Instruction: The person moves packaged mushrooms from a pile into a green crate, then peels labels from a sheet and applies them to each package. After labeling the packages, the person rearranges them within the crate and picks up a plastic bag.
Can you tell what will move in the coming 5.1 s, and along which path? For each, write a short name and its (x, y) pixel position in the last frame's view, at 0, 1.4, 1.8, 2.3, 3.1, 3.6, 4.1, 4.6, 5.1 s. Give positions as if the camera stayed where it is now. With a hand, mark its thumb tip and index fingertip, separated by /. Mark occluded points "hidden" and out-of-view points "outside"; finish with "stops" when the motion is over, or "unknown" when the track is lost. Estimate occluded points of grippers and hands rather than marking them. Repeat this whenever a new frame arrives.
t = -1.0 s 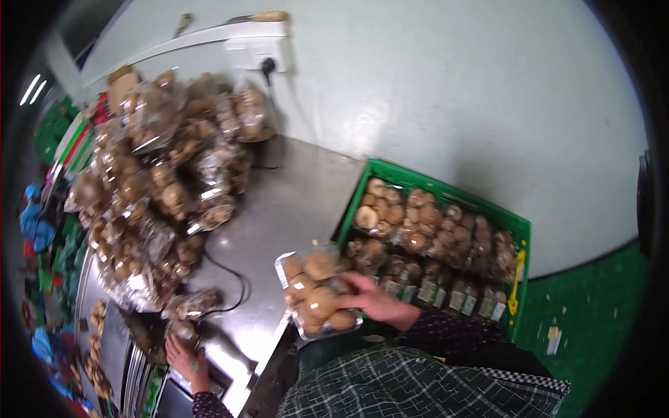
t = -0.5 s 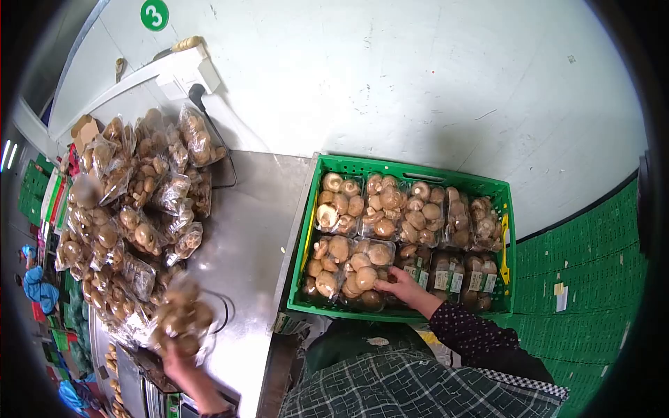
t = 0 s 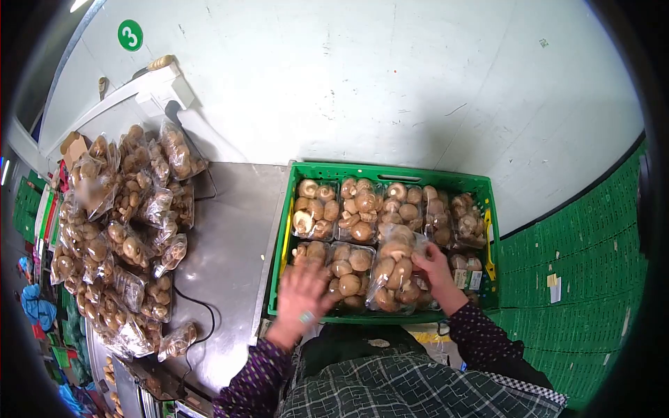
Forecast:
clear pack of brown mushrooms: (178, 341) (151, 344) (286, 295) (440, 278) (439, 271) (436, 276) stops
clear pack of brown mushrooms: (139, 336) (139, 336) (139, 336) (140, 339) (476, 271) (469, 277) stops
left hand: (333, 299)/(327, 273) (156, 345)/(151, 345) (173, 336)/(156, 331) (162, 344)/(150, 343) (422, 311)/(437, 292) (426, 296)/(428, 266) (327, 301)/(311, 288) (269, 332)/(275, 329) (279, 337)/(266, 342)
right hand: (410, 254)/(411, 245) (278, 328)/(270, 312) (284, 257)/(274, 254) (445, 257)/(460, 239) (482, 260)/(485, 245) (466, 270)/(478, 250) (359, 305)/(356, 297) (308, 323)/(305, 313) (273, 352)/(271, 344)

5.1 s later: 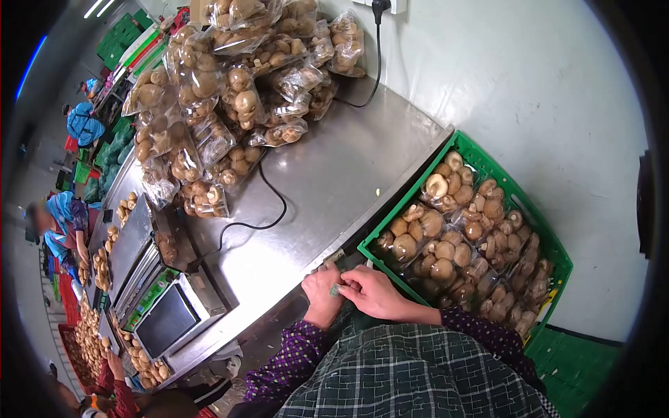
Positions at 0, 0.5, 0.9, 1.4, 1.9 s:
left hand: (345, 276)/(329, 273) (349, 278)/(332, 279) (340, 274)/(324, 273) (345, 253)/(339, 251) (409, 250)/(403, 240)
right hand: (343, 291)/(344, 281) (400, 245)/(399, 247) (421, 212)/(431, 212) (395, 277)/(400, 270) (588, 201)/(592, 198)

